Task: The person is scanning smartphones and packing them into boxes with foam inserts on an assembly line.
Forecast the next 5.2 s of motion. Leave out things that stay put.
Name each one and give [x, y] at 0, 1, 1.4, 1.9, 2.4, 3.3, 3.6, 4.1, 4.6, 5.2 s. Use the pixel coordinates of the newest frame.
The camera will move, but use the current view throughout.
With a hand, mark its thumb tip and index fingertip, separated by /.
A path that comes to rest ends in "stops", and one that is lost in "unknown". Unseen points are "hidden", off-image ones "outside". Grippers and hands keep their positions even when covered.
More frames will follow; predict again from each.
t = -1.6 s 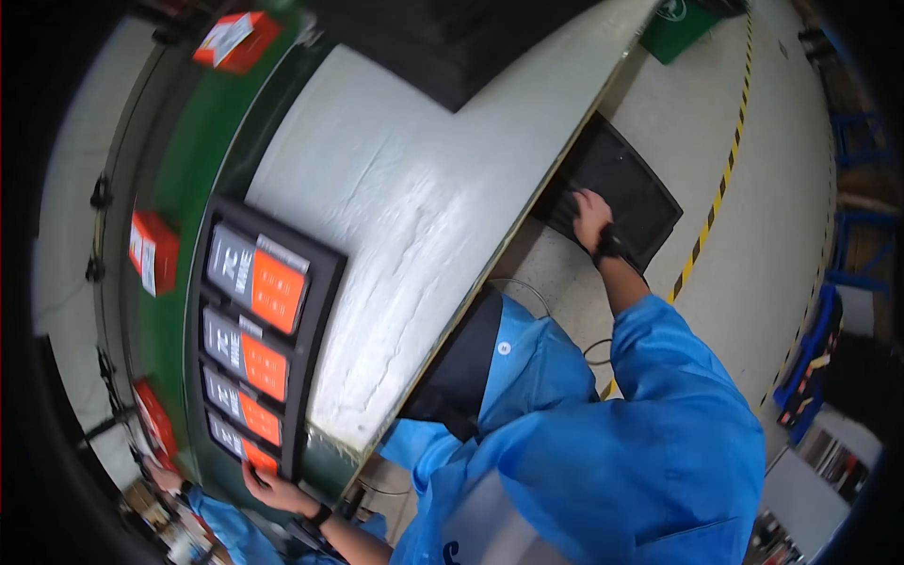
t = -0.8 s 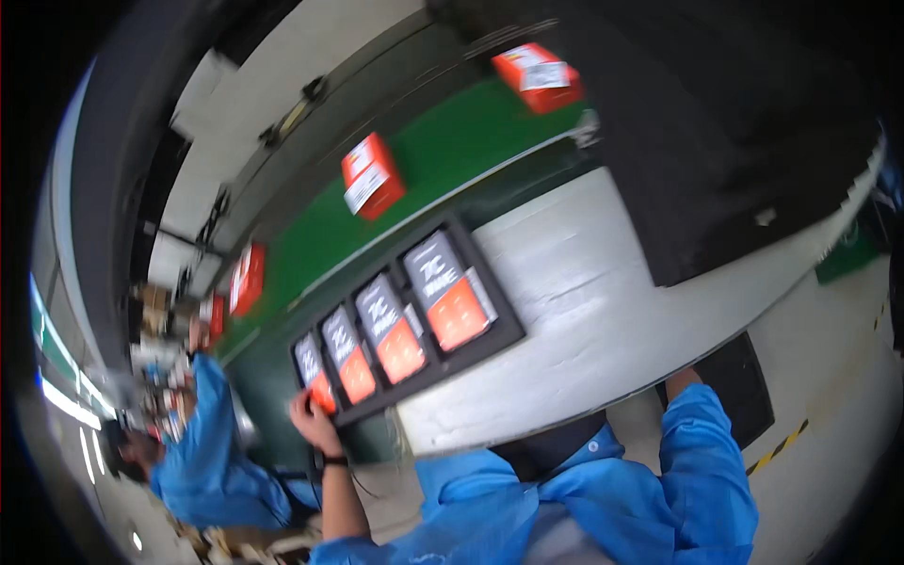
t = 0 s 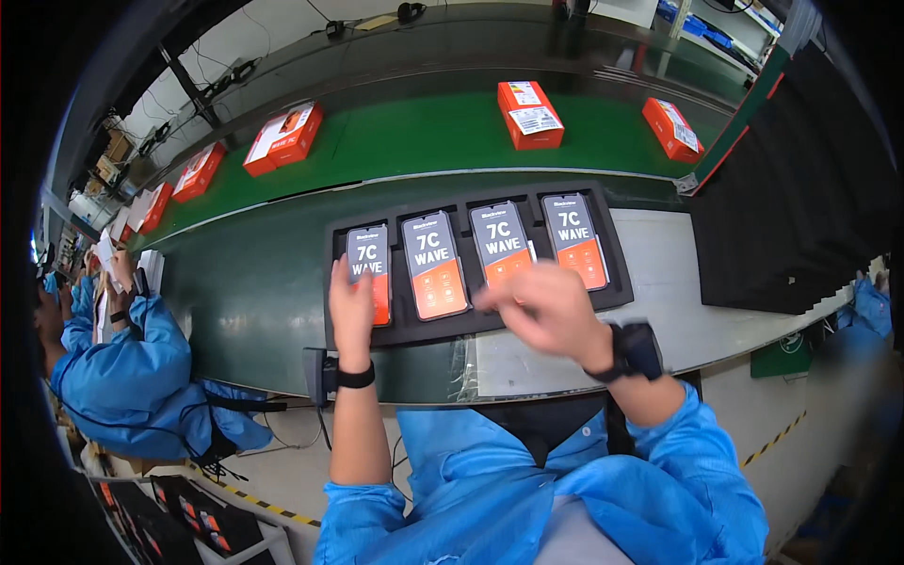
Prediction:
black foam tray: [473, 264] [461, 271] [461, 271] [461, 271] [461, 271] [461, 271] [461, 271] [461, 271] [450, 276] [449, 265]
7C Wave smartphone: [370, 273] [256, 157] [295, 124] [308, 124] hidden hidden hidden hidden hidden hidden
7C Wave smartphone: [434, 264] [434, 264] [434, 264] [434, 264] [434, 264] [434, 264] [434, 264] [434, 264] [434, 264] [419, 251]
white barcode label: hidden [350, 288] [353, 276] [365, 305] [374, 301] [441, 131] [382, 131] [417, 115] stops
orange box lid: [295, 131] [295, 131] [295, 131] [366, 99] [325, 108] hidden hidden hidden hidden hidden
left hand: [365, 272]/[341, 255] [236, 163]/[241, 157] [285, 126]/[280, 127] [357, 122]/[343, 98] [311, 122]/[307, 103] [313, 175]/[327, 168] [325, 177]/[327, 173] [315, 185]/[305, 164] [323, 321]/[310, 292] [440, 280]/[393, 234]
right hand: [505, 302]/[491, 300] [380, 311]/[377, 281] [371, 309]/[371, 300] [368, 343]/[371, 338] [362, 345]/[363, 343] [366, 235]/[368, 228] [393, 191]/[399, 168] [462, 143]/[462, 140] [425, 185]/[421, 188] [445, 212]/[445, 213]

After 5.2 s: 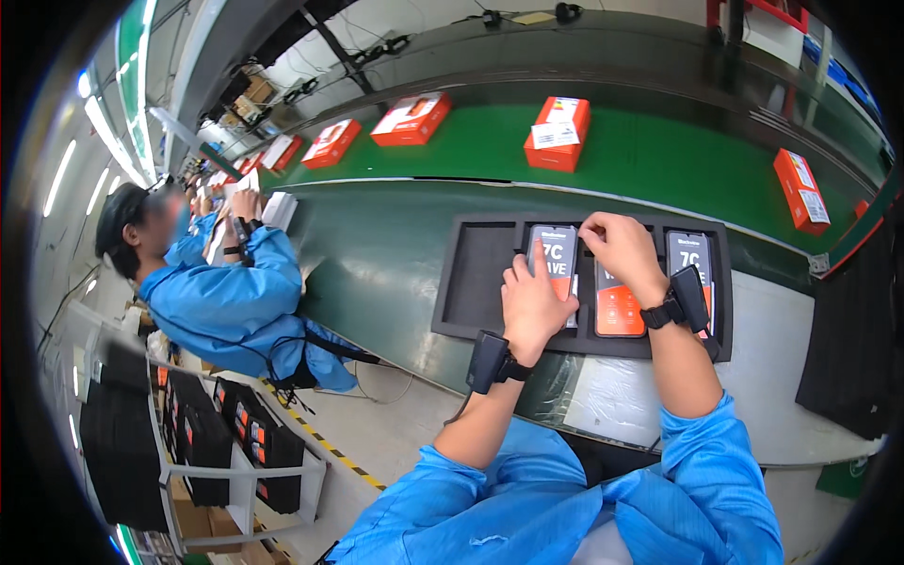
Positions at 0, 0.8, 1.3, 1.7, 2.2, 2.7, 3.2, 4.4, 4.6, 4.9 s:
7C Wave smartphone: [554, 266] [530, 259] [533, 257] [534, 257] [559, 243] [529, 225] [493, 205] [491, 92] hidden hidden
white barcode label: hidden [549, 308] [542, 324] [550, 310] [574, 304] [576, 289] [579, 271] [579, 286] stops
orange box lid: [420, 119] [420, 119] [420, 119] [420, 119] [420, 119] [420, 119] [420, 119] [558, 109] [496, 71] [485, 93]
left hand: [568, 297]/[533, 240] [540, 290]/[505, 260] [546, 294]/[512, 259] [522, 277]/[533, 277] [556, 276]/[534, 260] [526, 286]/[504, 266] [497, 262]/[493, 237] [555, 126]/[538, 93] [491, 91]/[477, 63] [481, 102]/[473, 85]
right hand: [588, 233]/[589, 233] [556, 279]/[560, 260] [545, 296]/[548, 279] [538, 290]/[541, 277] [557, 281]/[553, 267] [527, 307]/[525, 284] [578, 260]/[568, 260] [570, 283]/[561, 290] [561, 285]/[553, 289] [560, 284]/[550, 292]

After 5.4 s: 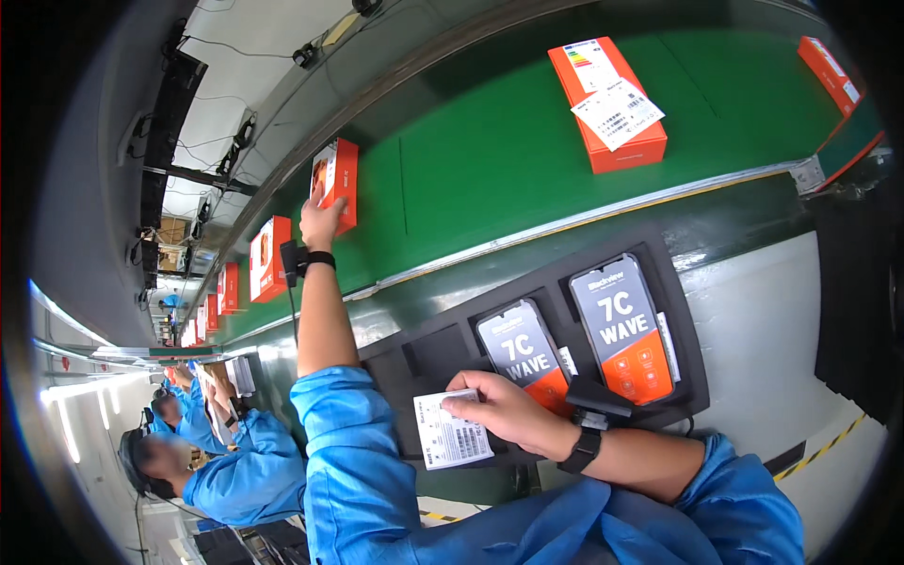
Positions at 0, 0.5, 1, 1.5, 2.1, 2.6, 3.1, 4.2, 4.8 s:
7C Wave smartphone: [525, 356] [525, 356] [525, 356] [525, 356] [525, 356] [381, 344] [260, 255] hidden hidden
white barcode label: [452, 428] [452, 387] [467, 311] [370, 214] [378, 196] stops
white barcode label: hidden hidden hidden hidden [567, 378] [567, 378] [532, 429] [508, 421] [485, 412]
orange phone box: [338, 188] [381, 220] stops
orange box lid: [273, 257] [273, 257] [273, 257] [273, 257] [273, 257] [273, 257] [273, 257] [285, 204] [306, 218]
left hand: [341, 201]/[313, 183] [368, 263]/[389, 247] [400, 294]/[406, 297] [343, 228]/[348, 231] [471, 386]/[482, 359] [352, 358]/[369, 339] [243, 261]/[247, 259] [293, 224]/[269, 206] [304, 232]/[284, 221]
right hand: [446, 407]/[446, 409] [461, 358]/[455, 356] [494, 306]/[485, 294] [468, 346]/[457, 341] [593, 225]/[571, 219] [529, 325]/[530, 325] [534, 419]/[534, 406] [499, 427]/[503, 409] [491, 426]/[495, 411]

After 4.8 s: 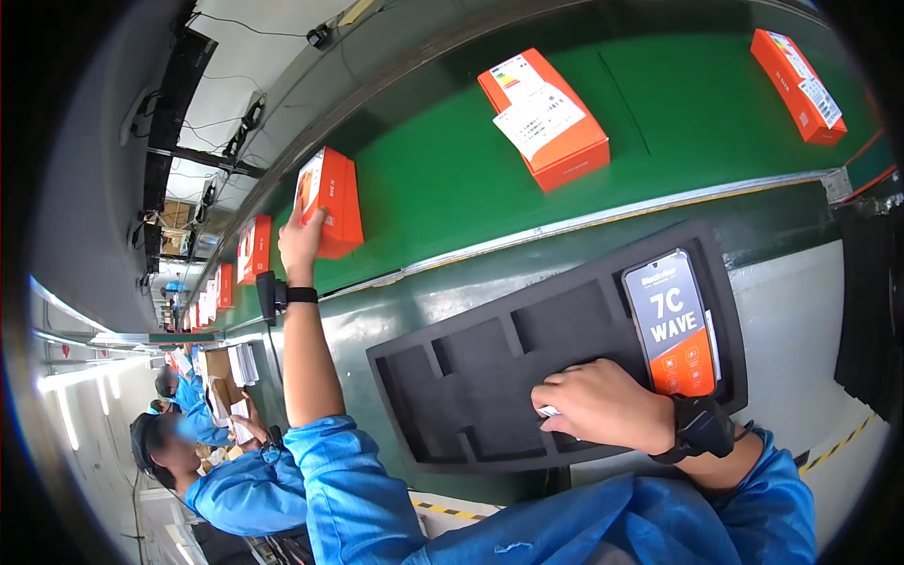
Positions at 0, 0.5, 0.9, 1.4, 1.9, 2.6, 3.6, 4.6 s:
7C Wave smartphone: [671, 325] [671, 325] [671, 325] [671, 325] [671, 325] [713, 332] [332, 289] [256, 233]
white barcode label: [548, 411] [550, 410] [549, 394] [348, 213] [373, 223] stops
white barcode label: hidden hidden hidden hidden [751, 379] hidden [518, 398] hidden
orange box lid: [326, 195] [349, 192] hidden hidden hidden hidden hidden hidden
orange phone box: [339, 219] [353, 197] [373, 196] stops
left hand: [327, 209]/[303, 196] [359, 206]/[330, 194] [292, 250]/[304, 237] [335, 231]/[327, 217] [551, 354]/[554, 316] [690, 346]/[688, 332] [306, 308]/[316, 288] [252, 237]/[255, 241]
right hand: [552, 426]/[558, 410] [553, 423]/[562, 408] [550, 359]/[544, 357] [574, 311]/[564, 290] [812, 212]/[795, 189] [794, 267]/[780, 253] [525, 397]/[521, 386] [458, 464]/[456, 448]

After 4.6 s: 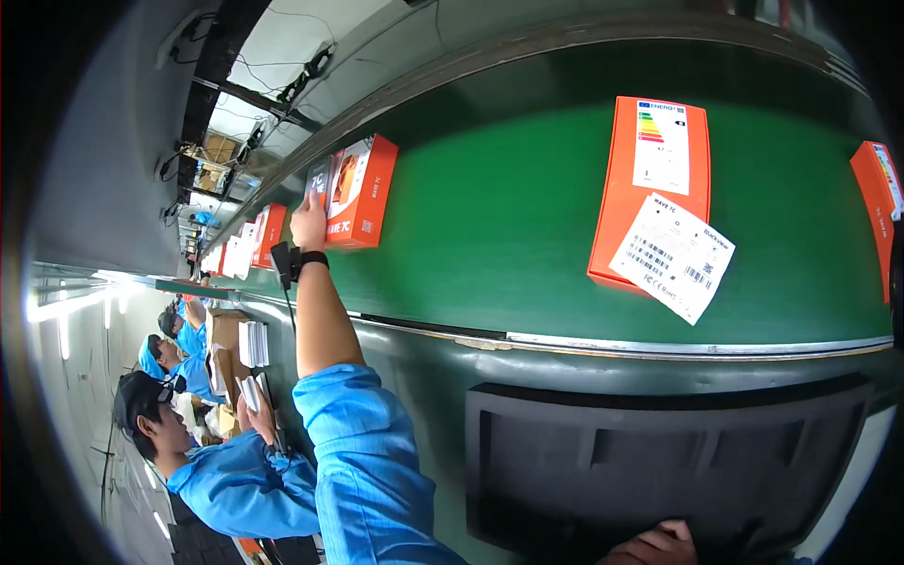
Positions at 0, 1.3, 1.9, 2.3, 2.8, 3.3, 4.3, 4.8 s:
white barcode label: hidden [527, 546] [512, 535] [512, 533] [511, 546] [607, 524] [434, 404] [434, 404]
orange box lid: [362, 191] [327, 178] [343, 168] [363, 185] hidden hidden hidden hidden
orange phone box: [318, 205] [318, 205] [318, 205] [367, 199] [371, 190] [429, 287] stops
left hand: [311, 191]/[312, 197] [330, 191]/[313, 159] [351, 179]/[326, 150] [366, 189]/[338, 154] [359, 178]/[376, 172] [547, 480]/[551, 461] outside/[652, 505] outside
right hand: outside/[609, 558] [544, 551]/[548, 541] [530, 539]/[533, 531] [533, 541]/[536, 534] [528, 539]/[530, 532] [632, 484]/[627, 469] [767, 530]/[764, 521] unknown

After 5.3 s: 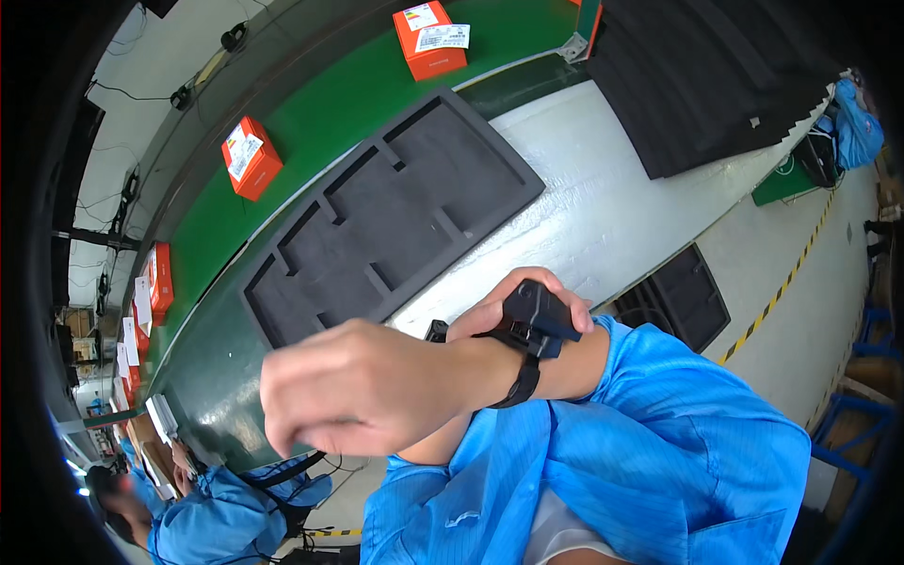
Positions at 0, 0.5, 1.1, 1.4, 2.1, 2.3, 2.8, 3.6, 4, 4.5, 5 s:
black foam tray: [388, 219] [363, 252] hidden [807, 364] [819, 403] stops
left hand: [485, 300]/[559, 289] [272, 406]/[254, 401] [273, 339]/[253, 265] [390, 291]/[411, 257] [451, 62]/outside [613, 3]/outside unknown
right hand: [315, 434]/[299, 440] [493, 182]/[503, 159] [880, 337]/[891, 316] [746, 433]/[752, 430] [789, 236]/[787, 232] [850, 138]/[838, 124] unknown

